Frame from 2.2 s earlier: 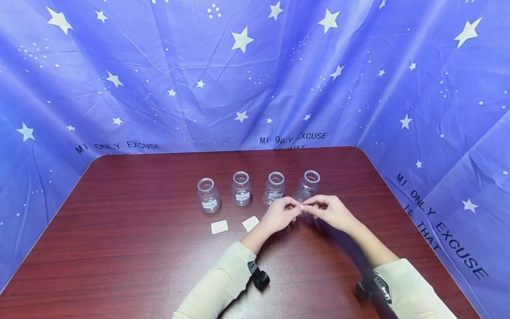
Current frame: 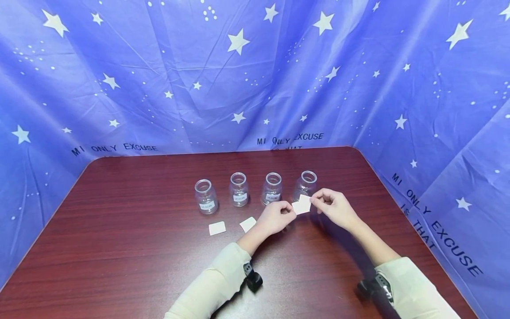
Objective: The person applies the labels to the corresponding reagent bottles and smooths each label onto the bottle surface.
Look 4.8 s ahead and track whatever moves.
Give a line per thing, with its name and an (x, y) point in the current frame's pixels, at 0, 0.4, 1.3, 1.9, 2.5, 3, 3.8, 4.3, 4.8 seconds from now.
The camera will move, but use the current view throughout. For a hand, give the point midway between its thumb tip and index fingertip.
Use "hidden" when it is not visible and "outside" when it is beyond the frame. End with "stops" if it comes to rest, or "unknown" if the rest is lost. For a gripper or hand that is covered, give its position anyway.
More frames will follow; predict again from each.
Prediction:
white label backing paper: (299, 208) (300, 209) (302, 209) (305, 211) (304, 216) stops
left hand: (298, 215) (297, 216) (298, 217) (302, 219) (301, 226) (299, 224) (298, 207) (300, 200) (300, 198)

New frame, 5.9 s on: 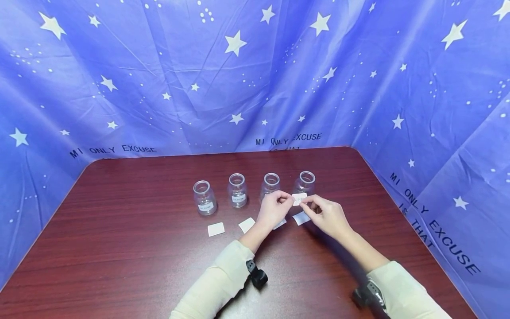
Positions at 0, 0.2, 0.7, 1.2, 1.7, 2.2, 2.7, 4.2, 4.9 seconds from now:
right hand: (308, 206) (313, 200) (316, 200) (319, 201) (320, 201) (319, 199) (318, 198) stops

